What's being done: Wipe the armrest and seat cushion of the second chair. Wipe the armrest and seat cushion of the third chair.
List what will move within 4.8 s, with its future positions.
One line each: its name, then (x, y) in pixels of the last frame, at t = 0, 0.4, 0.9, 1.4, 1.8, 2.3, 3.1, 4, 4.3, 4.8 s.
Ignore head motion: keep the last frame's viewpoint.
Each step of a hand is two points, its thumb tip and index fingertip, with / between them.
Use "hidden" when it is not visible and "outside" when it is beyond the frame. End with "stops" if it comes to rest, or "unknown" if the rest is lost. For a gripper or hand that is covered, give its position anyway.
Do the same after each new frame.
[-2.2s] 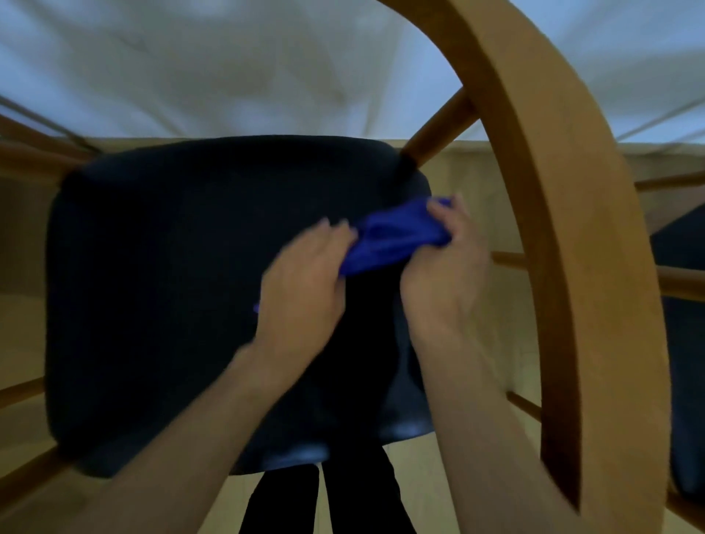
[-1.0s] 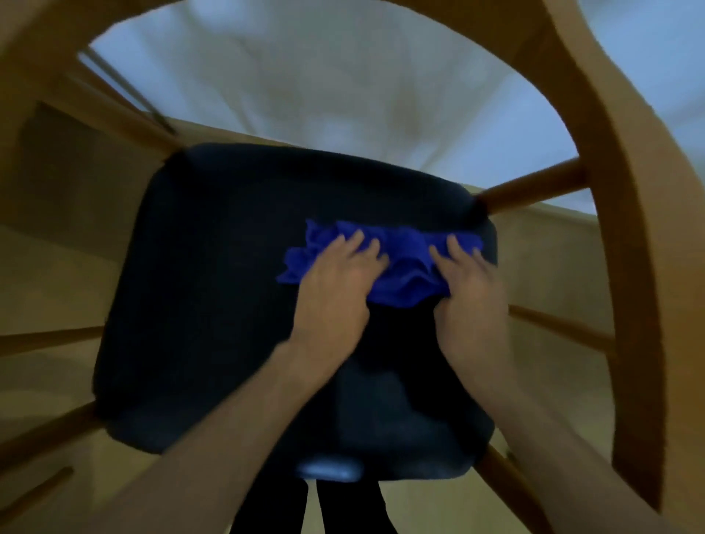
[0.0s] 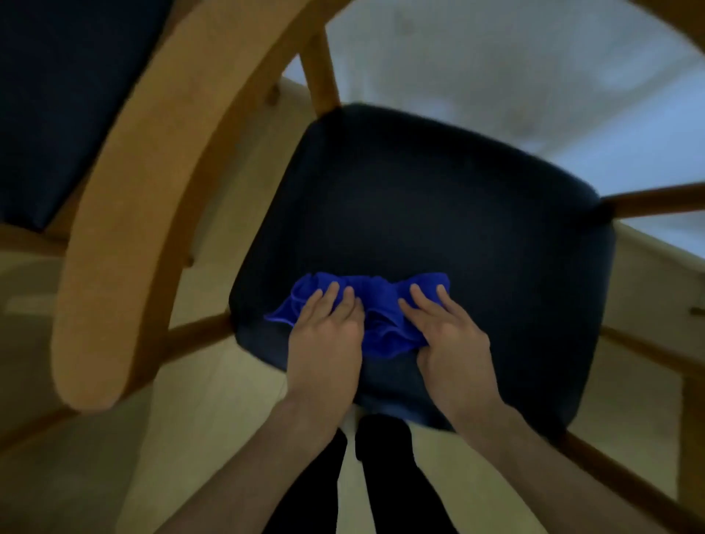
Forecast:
blue cleaning cloth: (377, 313) (357, 375) (255, 341) (534, 420) (206, 327) (116, 171) (440, 154) hidden hidden hidden
left hand: (347, 341)/(354, 306) (329, 402)/(344, 352) (278, 401)/(278, 382) (521, 503)/(524, 482) (110, 349)/(61, 316) (96, 209)/(66, 177) (456, 182)/(404, 129) unknown
right hand: (434, 355)/(406, 305) (407, 410)/(384, 364) (274, 308)/(230, 306) (556, 403)/(526, 392) (358, 220)/(353, 181) (140, 165)/(207, 135) (474, 161)/(466, 143) unknown

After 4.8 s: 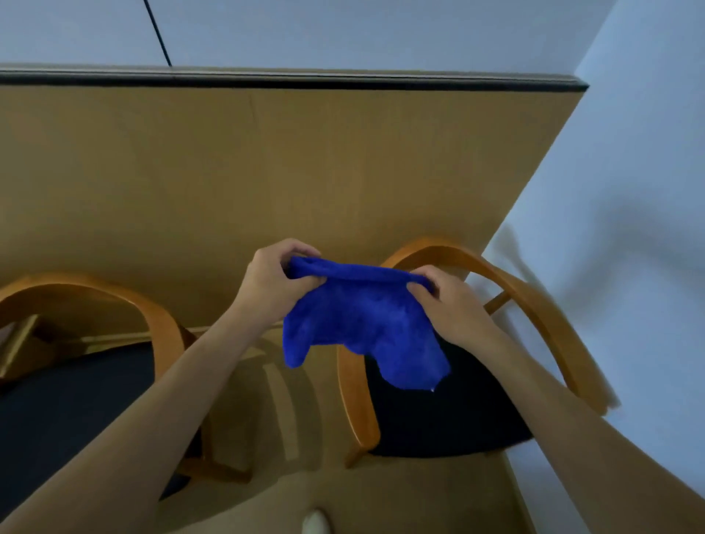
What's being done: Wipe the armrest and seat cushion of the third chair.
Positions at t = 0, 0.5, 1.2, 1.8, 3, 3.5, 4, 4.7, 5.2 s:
blue cleaning cloth: (366, 315) (369, 329) (350, 352) (351, 352) (342, 382) (336, 343) (350, 308) (288, 330) (314, 297)
left hand: (321, 274)/(322, 256) (336, 283)/(335, 283) (342, 339)/(348, 348) (342, 337)/(335, 329) (337, 386)/(326, 372) (336, 343)/(328, 333) (344, 299)/(340, 306) (281, 318)/(283, 321) (318, 279)/(308, 272)
right hand: (408, 280)/(402, 281) (399, 285)/(406, 295) (344, 317)/(360, 316) (349, 318)/(358, 321) (345, 364)/(345, 371) (339, 317)/(352, 314) (352, 284)/(346, 304) (294, 304)/(297, 319) (327, 262)/(336, 257)

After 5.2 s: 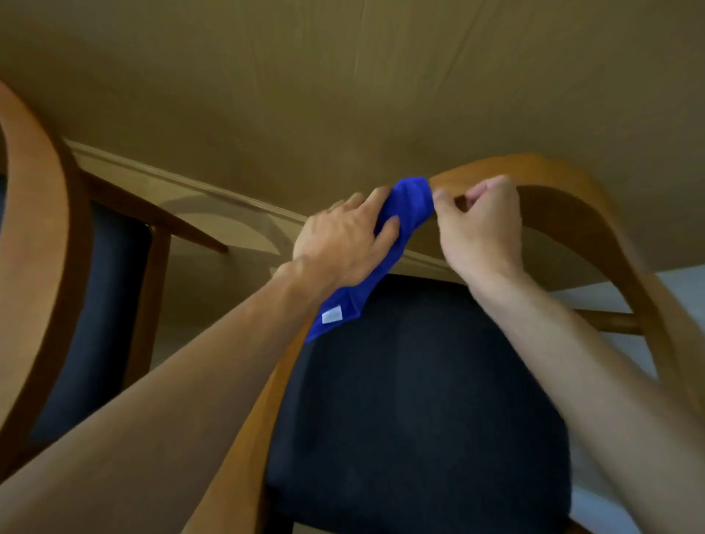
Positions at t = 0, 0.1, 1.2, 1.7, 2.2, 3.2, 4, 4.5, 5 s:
blue cleaning cloth: (377, 255) (367, 250) (397, 238) (387, 234) (393, 238) (573, 287) (562, 259) (570, 277) (572, 274)
left hand: (401, 224)/(385, 194) (370, 265)/(341, 225) (360, 264)/(338, 229) (352, 263)/(339, 236) (355, 265)/(340, 237) (501, 237)/(528, 135) (499, 237)/(520, 141) (494, 239)/(522, 146) (497, 231)/(535, 145)
right hand: (439, 192)/(465, 189) (427, 206)/(422, 166) (408, 225)/(397, 189) (368, 227)/(354, 223) (384, 222)/(366, 210) (589, 287)/(616, 272) (563, 229)/(578, 199) (586, 264)/(610, 253) (601, 281)/(626, 270)

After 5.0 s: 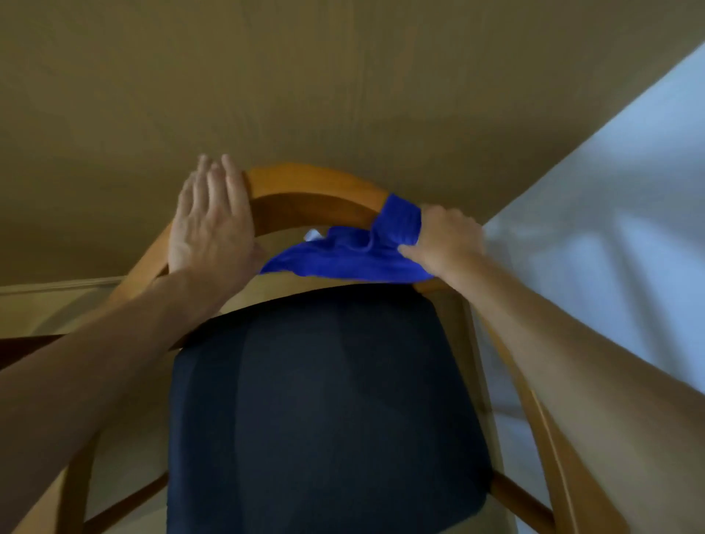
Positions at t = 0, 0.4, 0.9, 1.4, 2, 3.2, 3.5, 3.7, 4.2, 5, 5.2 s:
blue cleaning cloth: (369, 249) (443, 286) (454, 286) (468, 300) (451, 308) (518, 366) (527, 406) (547, 439) (551, 476) (546, 415) (568, 436)
left hand: (254, 246)/(226, 158) (397, 283)/(434, 216) (404, 292)/(435, 217) (403, 293)/(434, 214) (451, 257)/(480, 221) (471, 323)/(515, 285) (507, 366)/(552, 343) (517, 363)/(556, 342) (524, 371)/(561, 342) (531, 406)/(501, 349) (565, 395)/(547, 344)
right hand: (393, 245)/(415, 224) (444, 277)/(482, 251) (442, 270)/(485, 253) (452, 289)/(506, 274) (430, 262)/(461, 240) (513, 370)/(564, 359) (507, 385)/(567, 375) (544, 443)/(604, 440) (553, 479)/(614, 482) (643, 491)/(658, 481) outside/(622, 516)

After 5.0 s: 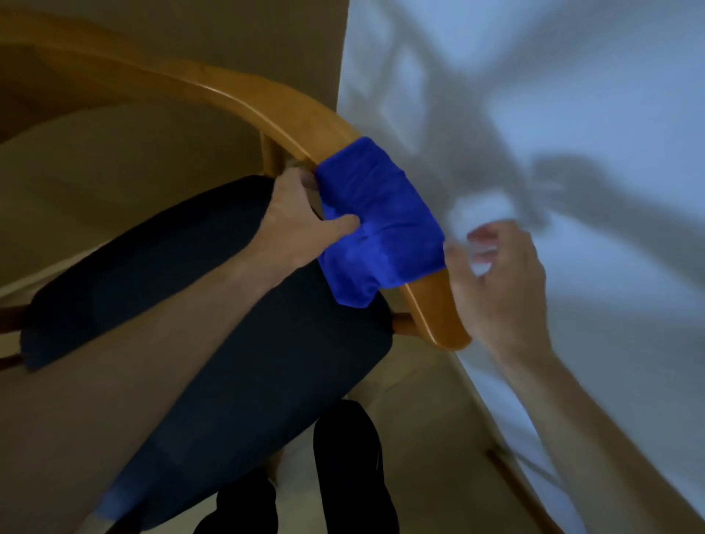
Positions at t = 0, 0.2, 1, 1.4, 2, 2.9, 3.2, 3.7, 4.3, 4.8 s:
blue cleaning cloth: (377, 222) (384, 225) (302, 196) (184, 227) outside (154, 349) (134, 320) (166, 284) (144, 253) (150, 267)
left hand: (356, 217)/(320, 179) (366, 185)/(336, 141) (233, 173)/(240, 174) (6, 262)/(12, 236) outside (149, 489)/(142, 435) (91, 372)/(91, 351) (161, 373)/(150, 319) (95, 239)/(93, 230) (140, 285)/(124, 259)
right hand: (446, 239)/(465, 229) (432, 286)/(439, 269) (280, 277)/(281, 282) (91, 360)/(109, 376) outside (217, 444)/(239, 434) (199, 321)/(195, 312) (220, 341)/(203, 302) (164, 262)/(177, 224) (165, 268)/(157, 252)

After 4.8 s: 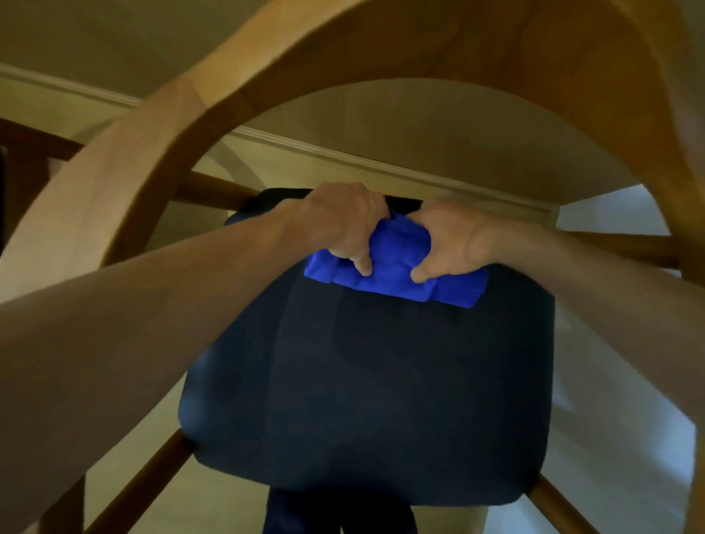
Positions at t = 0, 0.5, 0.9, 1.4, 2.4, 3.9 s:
blue cleaning cloth: (394, 262) (350, 219) (379, 155) (365, 271) (338, 339) (441, 221)
left hand: (373, 271)/(374, 230) (315, 223)/(346, 174) (339, 165)/(359, 129) (356, 308)/(340, 218) (296, 362)/(324, 313) (402, 225)/(426, 206)
right hand: (412, 279)/(411, 253) (369, 243)/(352, 200) (397, 188)/(403, 119) (376, 312)/(366, 212) (367, 378)/(354, 321) (470, 251)/(451, 205)

